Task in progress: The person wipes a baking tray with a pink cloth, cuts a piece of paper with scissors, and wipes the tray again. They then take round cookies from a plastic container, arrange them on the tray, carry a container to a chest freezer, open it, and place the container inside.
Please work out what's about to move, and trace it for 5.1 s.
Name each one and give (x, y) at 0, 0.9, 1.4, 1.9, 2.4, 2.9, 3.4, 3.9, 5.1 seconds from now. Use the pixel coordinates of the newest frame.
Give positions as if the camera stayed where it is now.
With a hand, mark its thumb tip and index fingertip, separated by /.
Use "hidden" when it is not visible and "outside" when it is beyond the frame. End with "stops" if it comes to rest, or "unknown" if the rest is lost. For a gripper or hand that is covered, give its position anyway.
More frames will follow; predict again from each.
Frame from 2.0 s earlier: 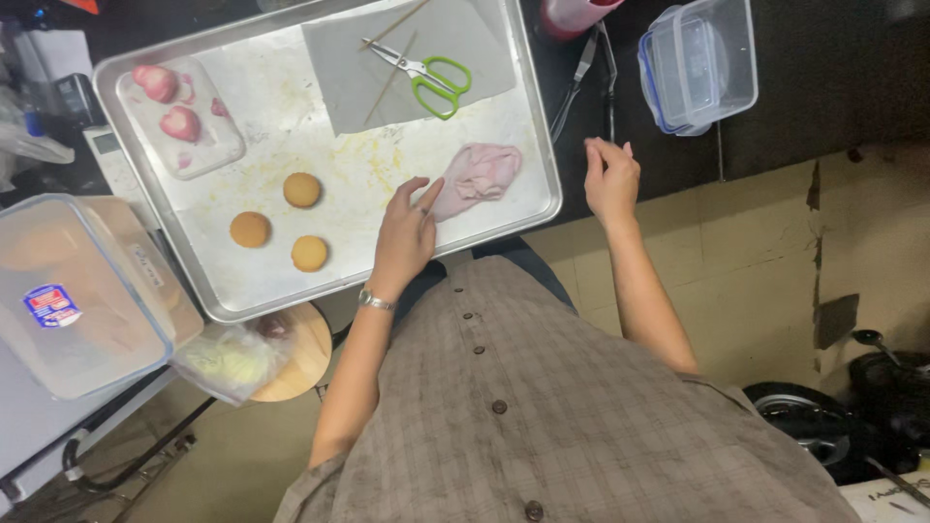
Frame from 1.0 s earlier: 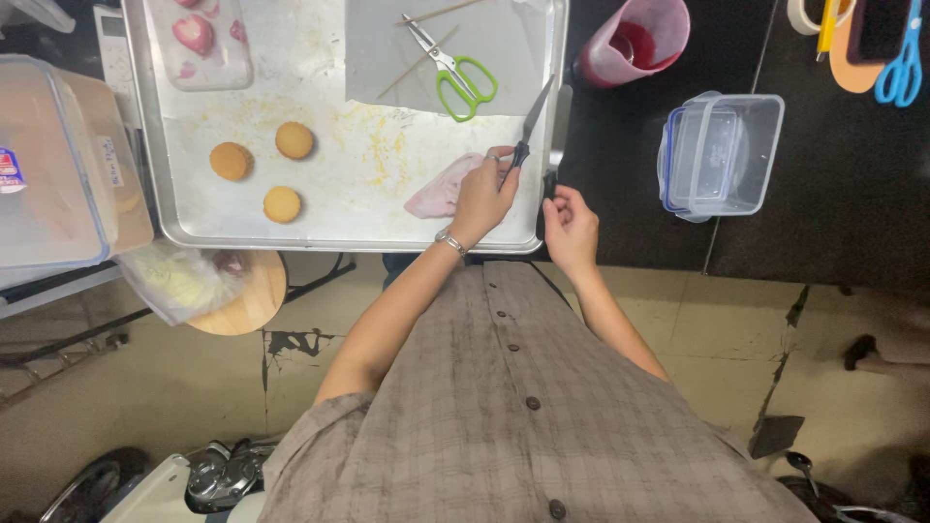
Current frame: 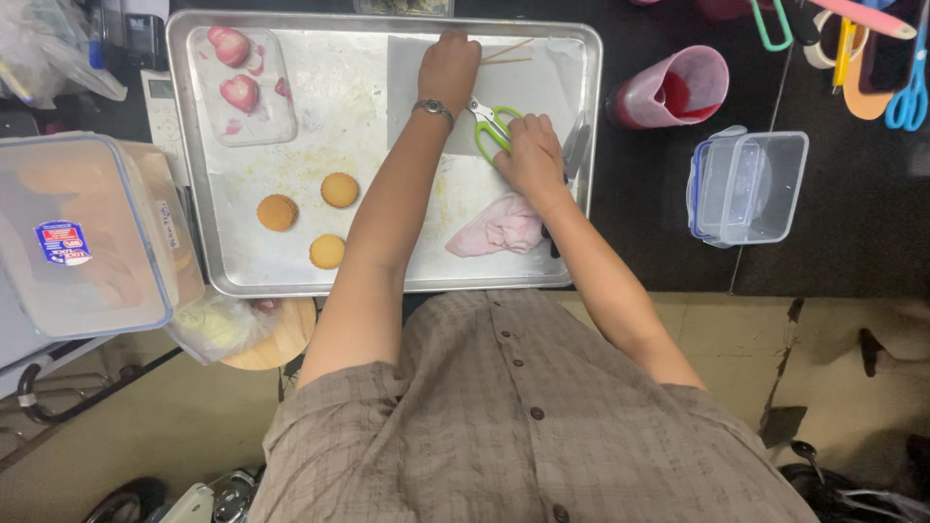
green-handled scissors: (491, 122) (449, 205) (449, 205) (449, 205) (446, 205) (455, 201) stops
long wooden skewer: (491, 55) (351, 85) stops
stack of golden-brown cookies: (278, 212) (285, 211) (302, 204) (420, 80) stops
stack of golden cookies: (340, 190) (345, 189) (358, 176) (453, 82) stops
stack of pale yellow cookies: (328, 251) (328, 251) (328, 251) (331, 252) (334, 253) (439, 151) (485, 118) stops
single brown round cookie: hidden hidden hidden hidden hidden hidden hidden (412, 191) (394, 203)
clear blue-rimmed lid with label: (61, 237) (61, 237) (61, 237) (61, 237) (61, 237) (61, 237) (61, 237) (61, 237) (68, 219)
left hand: (466, 54)/(470, 54) (281, 228)/(265, 181) (301, 229)/(283, 189) (404, 120)/(394, 61) (337, 266)/(323, 235) (429, 178)/(423, 139) (324, 235)/(311, 213) (98, 329)/(102, 329) outside
right hand: (504, 154)/(511, 133) (367, 218)/(340, 176) (349, 200)/(340, 166) (433, 122)/(435, 49) (431, 216)/(432, 193) (396, 260)/(392, 245) (350, 272)/(329, 247) (433, 179)/(437, 157) (91, 218)/(108, 235)

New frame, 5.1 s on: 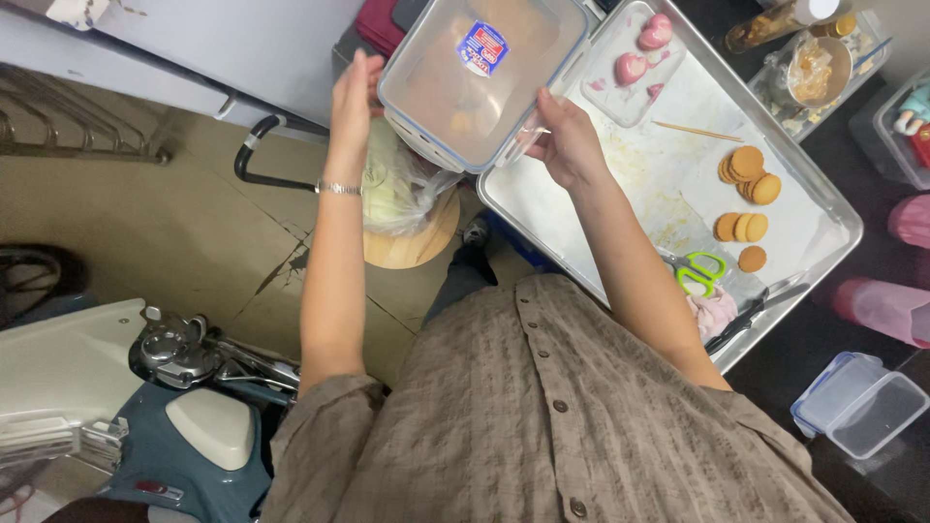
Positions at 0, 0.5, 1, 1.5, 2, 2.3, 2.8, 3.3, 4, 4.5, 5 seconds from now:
clear blue-rimmed lid with label: (484, 61) (493, 40) (496, 32) (494, 32) (498, 22) (484, 54) (488, 72) (492, 72) (515, 72) (478, 94) hidden
single yellow round cookie: hidden hidden hidden hidden (424, 101) (347, 100) (380, 128) (393, 235) (406, 343) (345, 415) outside
left hand: (373, 54)/(389, 59) (393, 39)/(394, 43) (445, 91)/(439, 78) (469, 100)/(470, 81) (406, 81)/(406, 64) (328, 43)/(341, 46) (426, 82)/(409, 39) (420, 164)/(402, 56) (385, 307)/(404, 306) (329, 414)/(324, 403) outside
right hand: (548, 89)/(529, 105) (577, 74)/(551, 74) (580, 68)/(555, 68) (578, 67)/(553, 66) (582, 61)/(555, 59) (561, 89)/(534, 102) (537, 114)/(549, 119) (558, 76)/(605, 29) (531, 62)/outside (487, 107)/(502, 70) (141, 372)/(123, 367)

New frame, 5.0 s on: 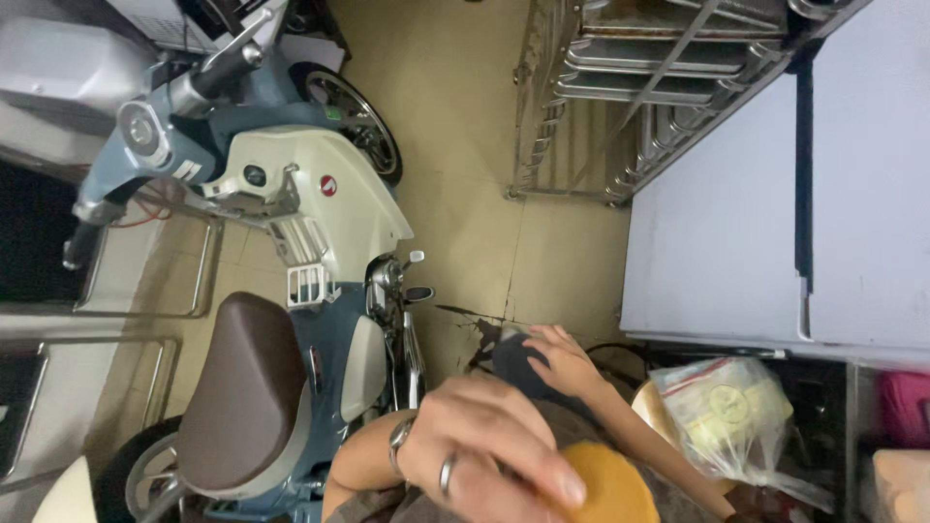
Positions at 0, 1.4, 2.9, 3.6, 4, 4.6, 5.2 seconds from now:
left hand: (513, 479)/(525, 478) outside outside outside outside outside outside
right hand: (535, 362)/(529, 345) outside outside outside outside outside outside

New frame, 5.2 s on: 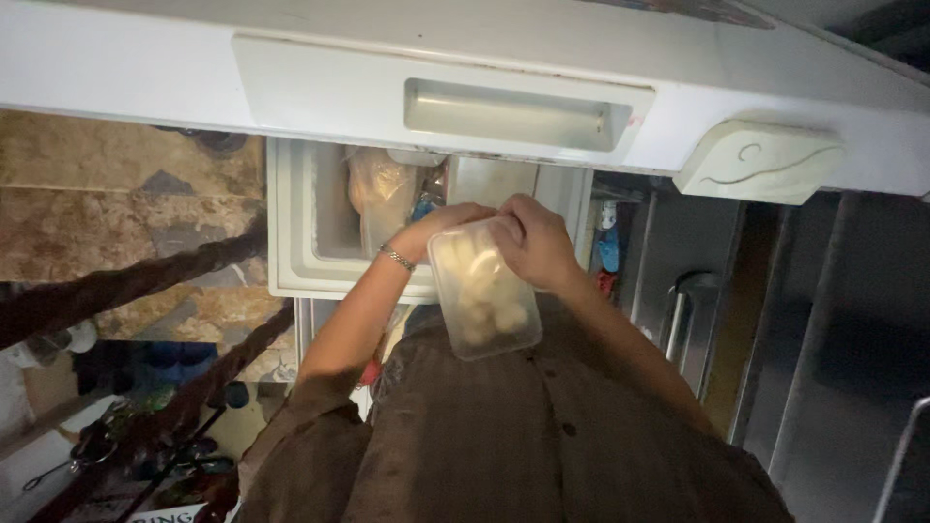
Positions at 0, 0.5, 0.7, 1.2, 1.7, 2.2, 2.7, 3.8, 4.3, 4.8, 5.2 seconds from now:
clear tub of pale yellow pieces: (484, 291) (486, 296) (485, 297) (491, 302) stops
translucent tub lid: (484, 288) (485, 293) (484, 294) (491, 300) stops
left hand: (491, 223)/(510, 225) (493, 231)/(507, 235) (488, 242)/(506, 235) (490, 257)/(513, 248) (491, 247)/(512, 239) (496, 242)/(515, 236) (500, 235)/(518, 231) (487, 236)/(503, 230) (481, 232)/(498, 223) (476, 220)/(505, 220) (452, 223)/(487, 236)
right hand: (492, 223)/(502, 215) (476, 241)/(501, 227) (471, 243)/(496, 229) (445, 259)/(459, 231) (417, 273)/(428, 245) (426, 264)/(427, 249) (427, 263)/(429, 253) (450, 252)/(464, 245) (443, 259)/(468, 251) (446, 249)/(465, 244) (510, 265)/(544, 256)

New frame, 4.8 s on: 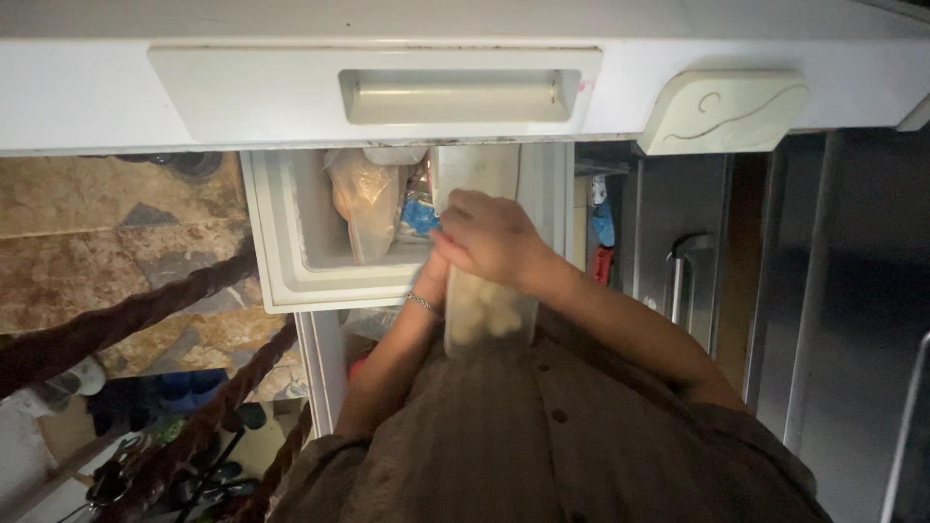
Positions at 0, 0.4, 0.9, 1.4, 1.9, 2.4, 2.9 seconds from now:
clear tub of pale yellow pieces: (490, 298) (491, 293) (489, 317) (485, 318) (482, 306) (459, 303) (502, 340)
translucent tub lid: (490, 293) (491, 290) (491, 314) (487, 312) (483, 300) (457, 299) (502, 337)
left hand: (465, 209)/(495, 205) (441, 215)/(478, 224) (449, 237)/(467, 255) (487, 252)/(481, 250) (427, 221)/(460, 233) (428, 229)/(452, 231) (471, 269)/(496, 274)
right hand: (437, 240)/(455, 233) (504, 249)/(537, 235) (544, 294)/(530, 287) (504, 335)/(499, 284) (499, 320)/(498, 285) (518, 322)/(509, 302) (526, 304)/(514, 290)

